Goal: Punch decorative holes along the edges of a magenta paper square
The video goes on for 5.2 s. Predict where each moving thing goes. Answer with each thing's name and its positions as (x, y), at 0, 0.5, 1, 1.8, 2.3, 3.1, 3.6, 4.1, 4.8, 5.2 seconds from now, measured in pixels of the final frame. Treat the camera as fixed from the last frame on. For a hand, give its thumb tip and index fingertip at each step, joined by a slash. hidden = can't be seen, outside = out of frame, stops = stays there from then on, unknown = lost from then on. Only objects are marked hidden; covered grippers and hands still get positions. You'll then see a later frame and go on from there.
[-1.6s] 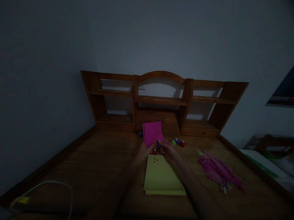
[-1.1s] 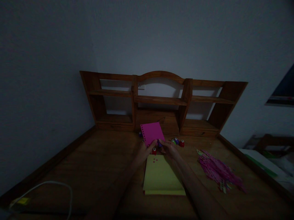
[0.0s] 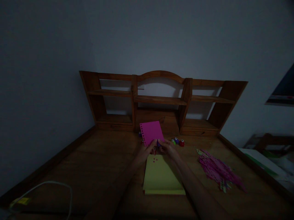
magenta paper square: (152, 132) (152, 133) (147, 130) (144, 130) stops
left hand: (156, 140)/(156, 148) (154, 140)/(156, 146) (150, 136)/(151, 147) (146, 134)/(151, 143) (147, 134)/(151, 143) (148, 135)/(151, 144) (149, 135)/(151, 144) unknown
right hand: (159, 140)/(159, 145) (158, 139)/(157, 144) (158, 141)/(157, 142) (163, 136)/(159, 140) (163, 137)/(160, 140) (161, 138)/(155, 145) (160, 138)/(156, 149) (158, 141)/(153, 146) (163, 137)/(160, 145) (161, 141)/(160, 140)

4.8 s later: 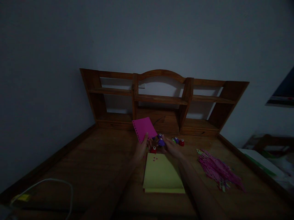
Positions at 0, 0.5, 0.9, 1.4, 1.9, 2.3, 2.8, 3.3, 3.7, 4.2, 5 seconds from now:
left hand: (148, 133)/(151, 141) (152, 136)/(152, 141) stops
right hand: (163, 136)/(160, 144) (161, 140)/(160, 139) (158, 143)/(157, 141) (158, 144)/(157, 139) (157, 144)/(158, 140) (158, 141)/(158, 141) (159, 140)/(159, 141) stops

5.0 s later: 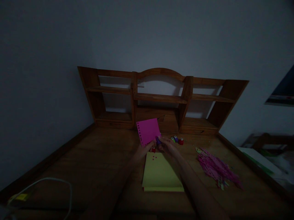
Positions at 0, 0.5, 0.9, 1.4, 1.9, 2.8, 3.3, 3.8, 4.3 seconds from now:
magenta paper square: (148, 131) (148, 131) (148, 131) (148, 131) (149, 131) (149, 131) (141, 129) stops
purple craft punch: (158, 141) (158, 141) (158, 141) (158, 142) (158, 142) (158, 141) (158, 145) (160, 145) (169, 139)
left hand: (154, 141)/(153, 143) (154, 141)/(153, 143) (155, 141)/(154, 144) (154, 141)/(153, 143) (156, 142)/(155, 142) (153, 139)/(152, 143) (148, 134)/(148, 139) stops
right hand: (159, 138)/(157, 141) (159, 138)/(157, 142) (159, 138)/(158, 142) (158, 138)/(157, 142) (159, 138)/(159, 144) (159, 137)/(158, 143) (159, 138)/(155, 144) (160, 138)/(158, 149) (169, 134)/(166, 140)

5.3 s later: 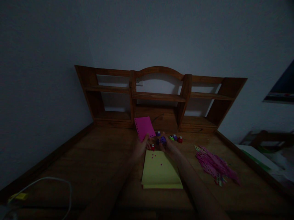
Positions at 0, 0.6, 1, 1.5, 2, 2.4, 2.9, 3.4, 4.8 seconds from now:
magenta paper square: (145, 128) (138, 127) (138, 127) (138, 127) (139, 127) (139, 126) (138, 127) (140, 127) (148, 129)
red craft punch: (152, 147) (152, 147) (160, 138) (157, 142) (158, 142) (159, 139) (156, 136) (157, 139) (155, 140)
right hand: (163, 133)/(161, 139) (155, 149)/(153, 144) (159, 139)/(160, 137) (157, 144)/(157, 141) (159, 144)/(159, 141) (160, 140)/(161, 139) (158, 137)/(159, 137) (159, 141)/(160, 140) unknown

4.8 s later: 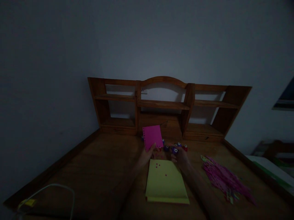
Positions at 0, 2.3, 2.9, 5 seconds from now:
left hand: (156, 144)/(157, 150) (150, 139)/(155, 151) (150, 138)/(155, 148) (156, 145)/(154, 149)

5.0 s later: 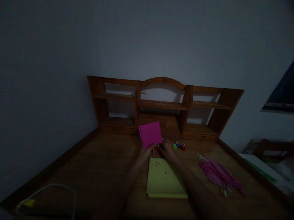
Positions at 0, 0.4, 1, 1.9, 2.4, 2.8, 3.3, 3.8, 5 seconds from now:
red craft punch: hidden (168, 141) (165, 146) (163, 146) (165, 146) (166, 147) (166, 150) (166, 149) (164, 147)
left hand: (157, 144)/(154, 148) (156, 143)/(154, 147) (157, 143)/(154, 145) (155, 141)/(153, 151) (155, 141)/(152, 150) (155, 141)/(152, 150) (154, 140)/(152, 149) (154, 141)/(151, 148) (158, 144)/(156, 142)

